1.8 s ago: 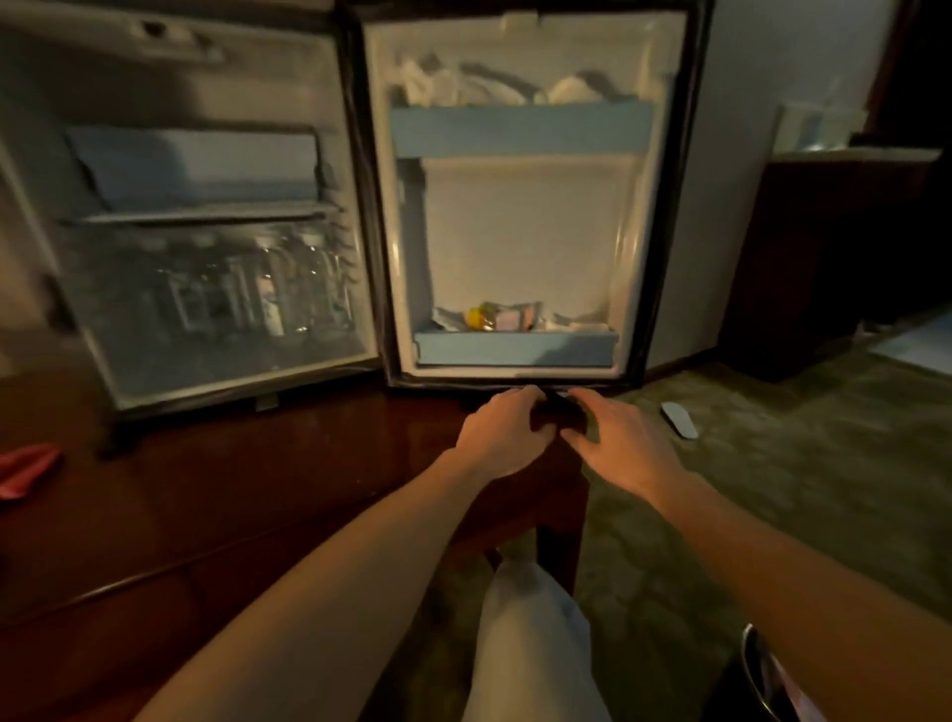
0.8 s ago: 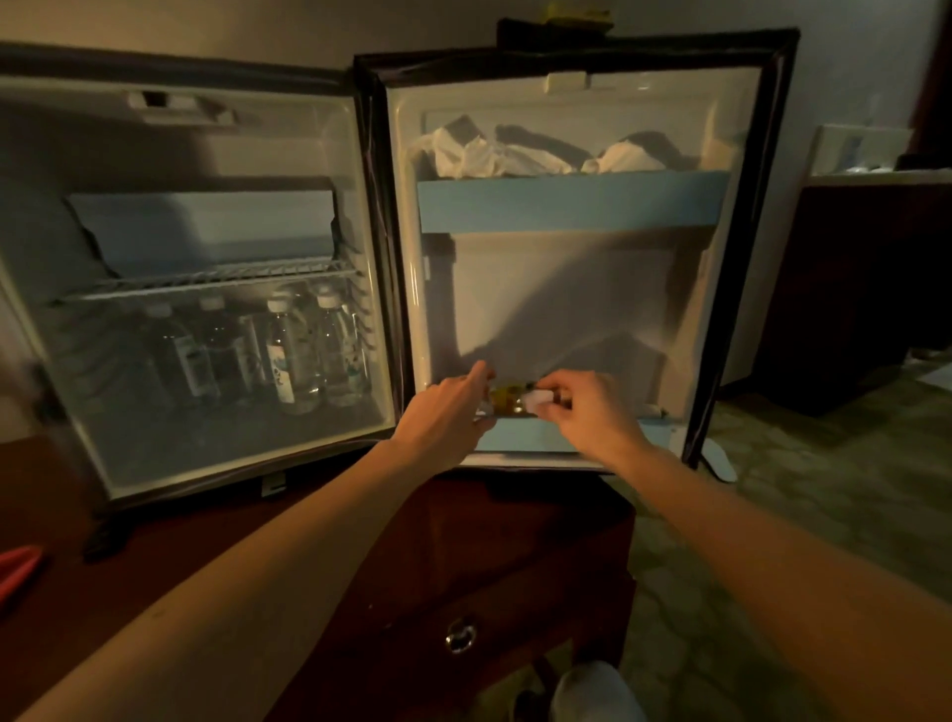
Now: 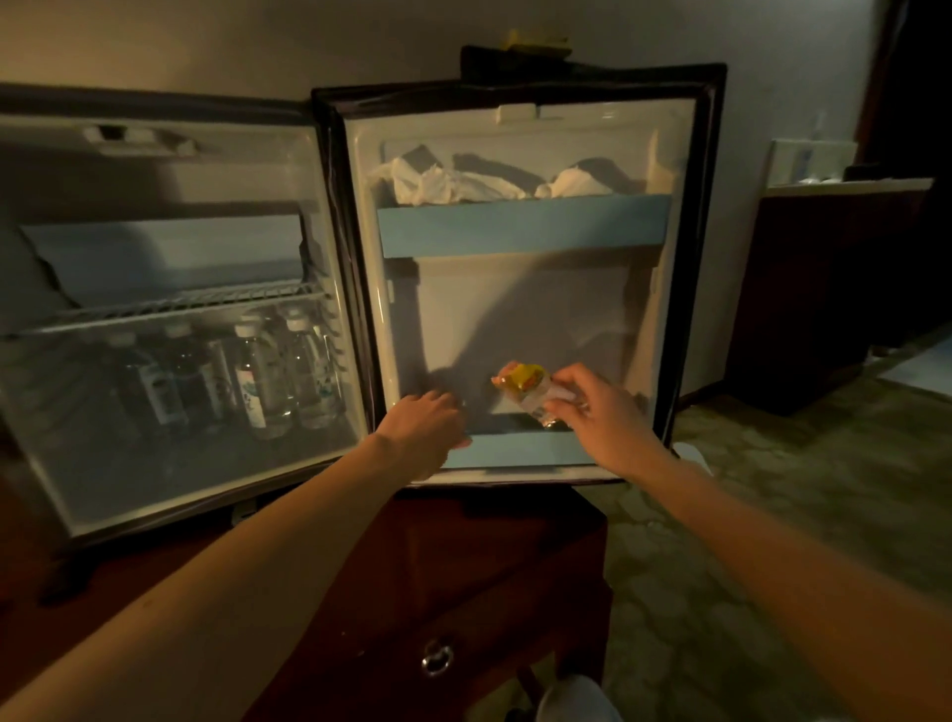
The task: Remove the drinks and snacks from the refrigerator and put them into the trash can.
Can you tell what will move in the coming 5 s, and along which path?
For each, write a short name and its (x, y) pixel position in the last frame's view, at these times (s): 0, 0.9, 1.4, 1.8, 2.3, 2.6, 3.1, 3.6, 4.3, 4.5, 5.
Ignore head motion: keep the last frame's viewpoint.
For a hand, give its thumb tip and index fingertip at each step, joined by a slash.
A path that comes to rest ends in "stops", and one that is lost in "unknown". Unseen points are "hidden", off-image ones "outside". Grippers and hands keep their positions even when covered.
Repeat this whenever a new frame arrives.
yellow and clear snack wrapper: (530, 387) (623, 424) (861, 630) outside outside outside hidden hidden hidden hidden hidden
crumpled white tissue: hidden (532, 439) (737, 586) outside outside outside stops
crumpled white tissue: (580, 408) (580, 408) (580, 408) (580, 408) (580, 408) (580, 408) (580, 408) (580, 408) (573, 411) (561, 398) (532, 334)
left hand: (464, 432)/(467, 419) (516, 409)/(525, 411) (761, 574)/(756, 578) outside outside outside (805, 674)/(793, 668) (623, 559)/(616, 549) (442, 339)/(439, 320) (440, 319)/(433, 299) (420, 228)/(423, 174)
right hand: (548, 404)/(552, 391) (636, 456)/(658, 449) (871, 651)/(890, 661) outside outside outside outside/(881, 701) (640, 555)/(640, 527) (597, 420)/(576, 391) (576, 399)/(563, 379) (529, 299)/(528, 292)

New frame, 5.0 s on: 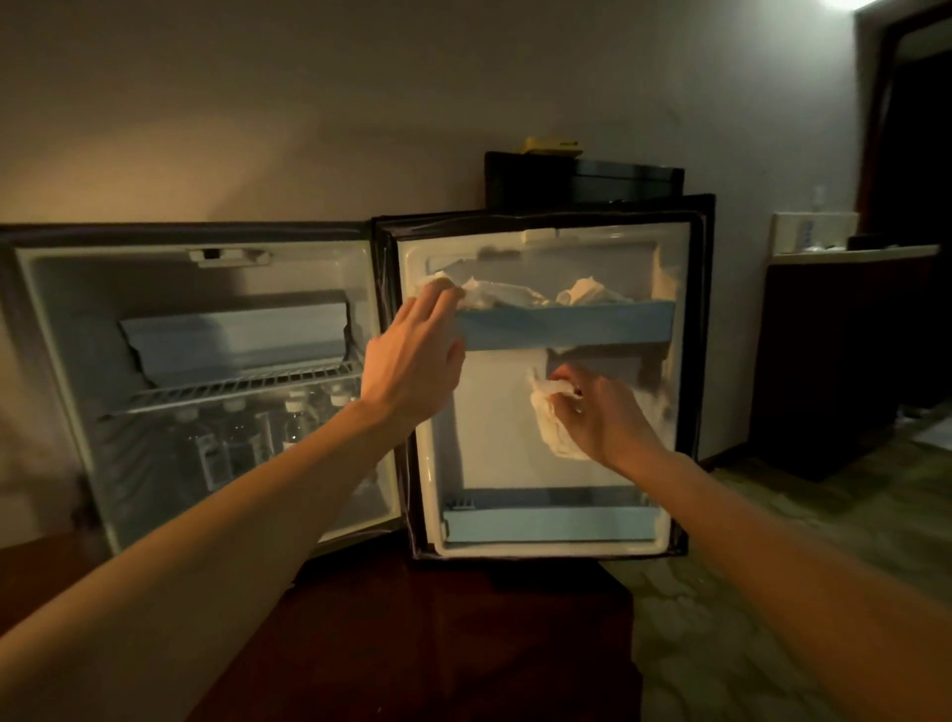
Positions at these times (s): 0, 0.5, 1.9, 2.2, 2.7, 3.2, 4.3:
crumpled white tissue: (555, 418) (572, 420) outside outside outside hidden hidden
large crumpled white tissue: (483, 293) (499, 290) outside outside outside outside outside
left hand: (459, 333)/(463, 291) (463, 294)/(454, 295) outside outside outside outside (550, 493)/(546, 456)
right hand: (552, 390)/(551, 382) (571, 391)/(566, 381) outside outside outside outside (605, 488)/(601, 451)

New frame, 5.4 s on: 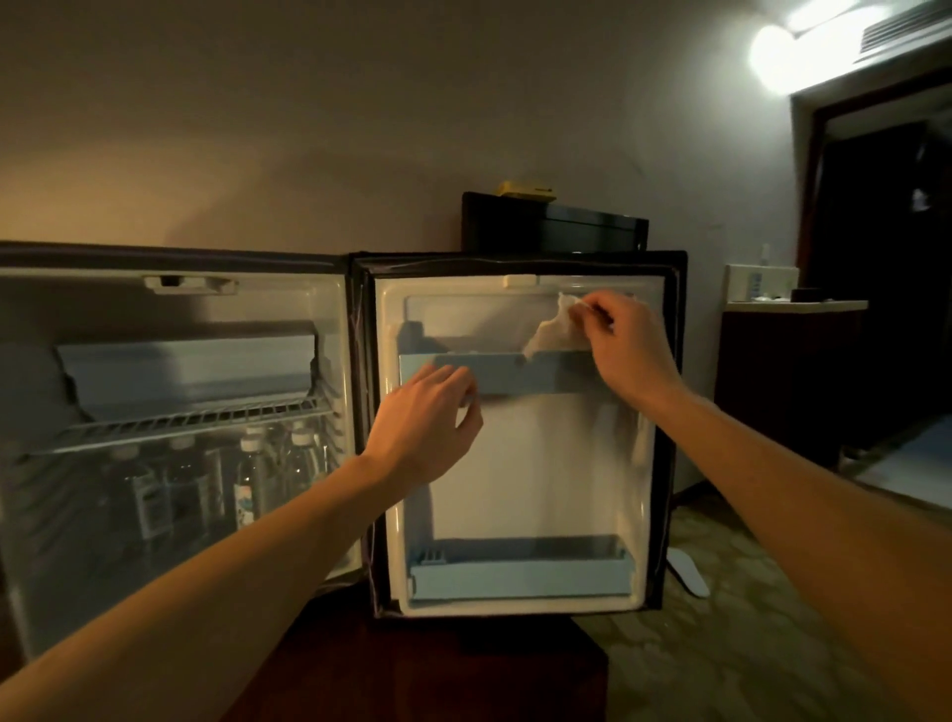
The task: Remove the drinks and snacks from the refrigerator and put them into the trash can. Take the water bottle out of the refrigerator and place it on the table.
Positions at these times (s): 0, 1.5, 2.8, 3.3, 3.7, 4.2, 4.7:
small crumpled white tissue: (556, 327) outside outside hidden hidden hidden hidden
left hand: (480, 401)/(472, 398) outside outside (405, 671)/(391, 635) (170, 665)/(161, 626) (139, 617)/(127, 590) (190, 562)/(185, 527)
right hand: (577, 304)/(570, 314) outside outside (445, 642)/(450, 608) (291, 619)/(299, 583) (235, 570)/(247, 543) (260, 506)/(269, 492)

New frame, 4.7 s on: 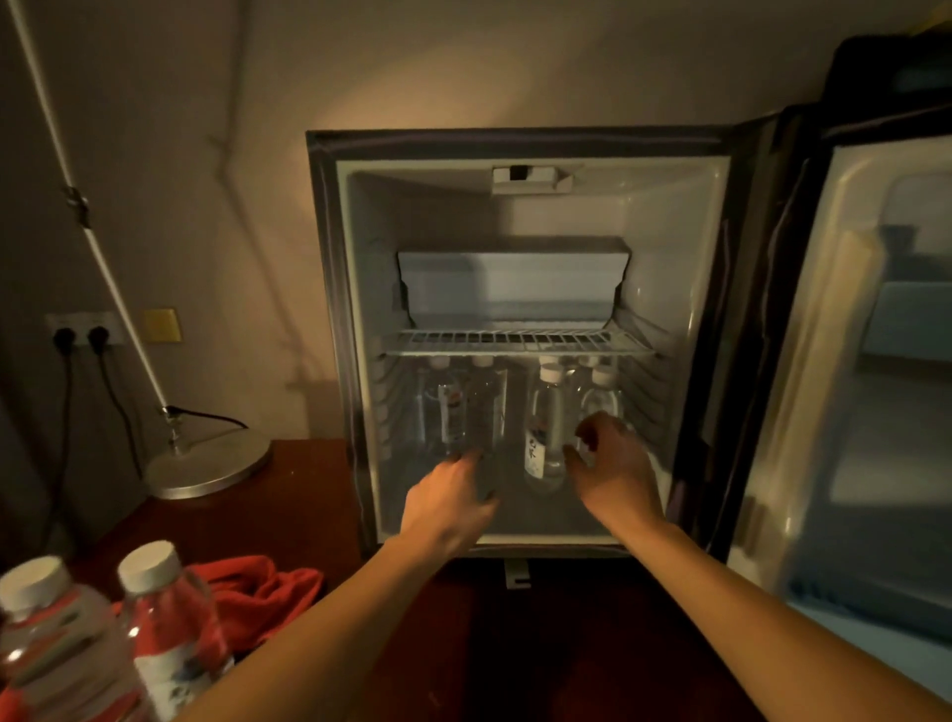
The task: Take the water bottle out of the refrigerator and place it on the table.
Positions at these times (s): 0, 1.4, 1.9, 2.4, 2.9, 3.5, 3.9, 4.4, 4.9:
water bottle with white and blue label: (547, 429) (543, 427) (482, 527) outside outside outside outside outside outside
clear water bottle with white cap: (601, 409) (586, 424) (548, 480) (385, 644) (200, 710) (174, 672) (176, 655) (180, 638) (152, 611)
left hand: (503, 489)/(495, 449) (558, 444)/(531, 393) (507, 552)/(472, 476) outside/(212, 675) outside outside (56, 721)/outside (69, 719)/outside outside
right hand: (567, 447)/(576, 434) (568, 426)/(598, 397) (518, 497)/(560, 434) (325, 714)/(393, 586) outside/(178, 659) outside/(152, 619) outside/(149, 603) outside/(150, 584) outside/(328, 614)

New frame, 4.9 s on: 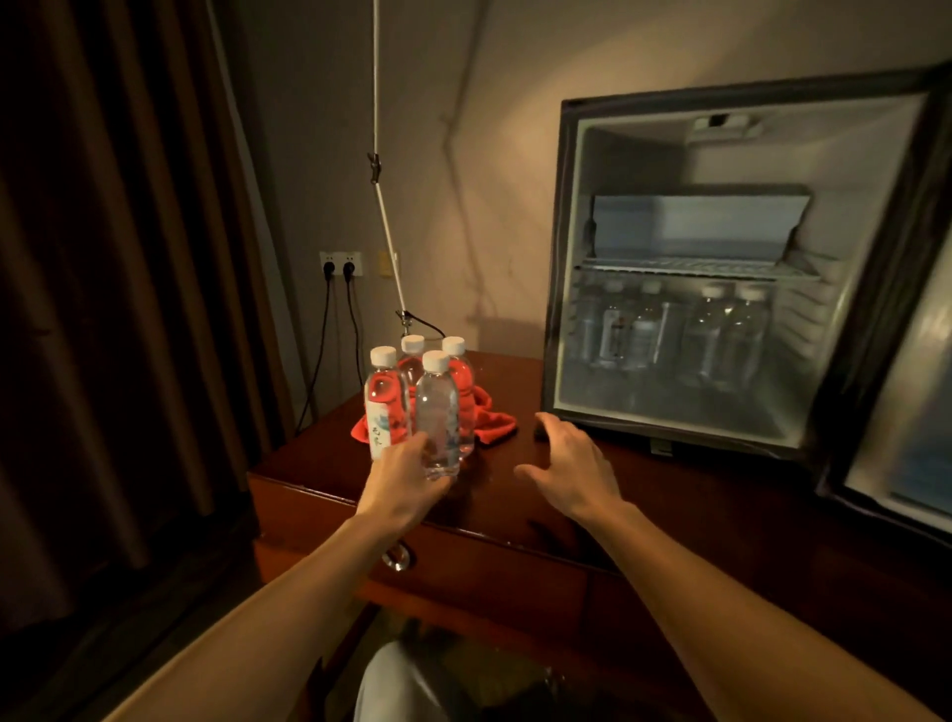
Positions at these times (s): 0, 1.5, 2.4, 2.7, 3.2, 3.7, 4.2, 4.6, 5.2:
water bottle with red-marked label: (611, 326) (608, 325) (541, 405) (486, 448) (465, 429) (450, 420) stops
clear water bottle with white cap: (646, 327) (642, 325) (603, 405) (543, 441) (508, 413) (490, 408) stops
left hand: (460, 475)/(439, 458) (623, 350)/(587, 317) (574, 446)/(533, 400) (522, 473)/(483, 439) (497, 456)/(450, 415) (485, 449)/(433, 409) (551, 463)/(520, 438) (683, 416)/(651, 387) (709, 349)/(699, 336)
right hand: (515, 464)/(542, 407) (625, 328)/(645, 315) (570, 416)/(613, 377) (510, 454)/(549, 407) (485, 428)/(512, 383) (469, 426)/(491, 379) (586, 434)/(618, 388) (703, 396)/(742, 366) (720, 311)/(748, 311)

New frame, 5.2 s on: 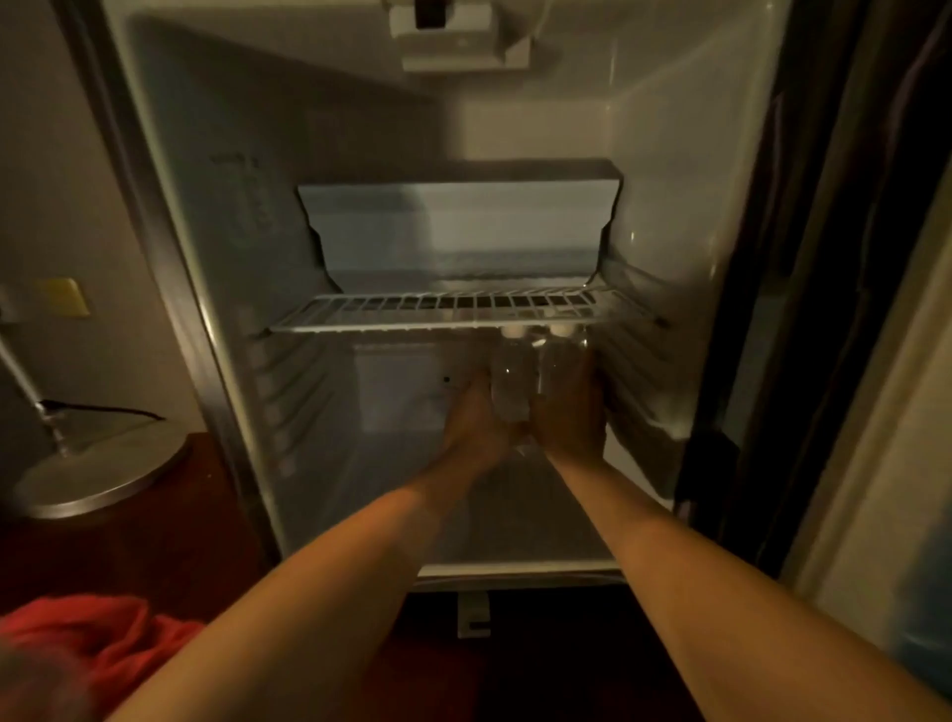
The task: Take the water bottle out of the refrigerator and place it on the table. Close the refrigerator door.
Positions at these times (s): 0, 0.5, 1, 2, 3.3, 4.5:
clear water bottle with white cap: (513, 381) (476, 429) outside hidden hidden hidden
clear water bottle with white cap: (561, 378) (536, 421) (386, 716) outside outside outside
left hand: (528, 414)/(512, 395) (512, 455)/(460, 413) outside unknown
right hand: (532, 362)/(570, 346) (503, 437)/(545, 391) outside/(409, 637) unknown

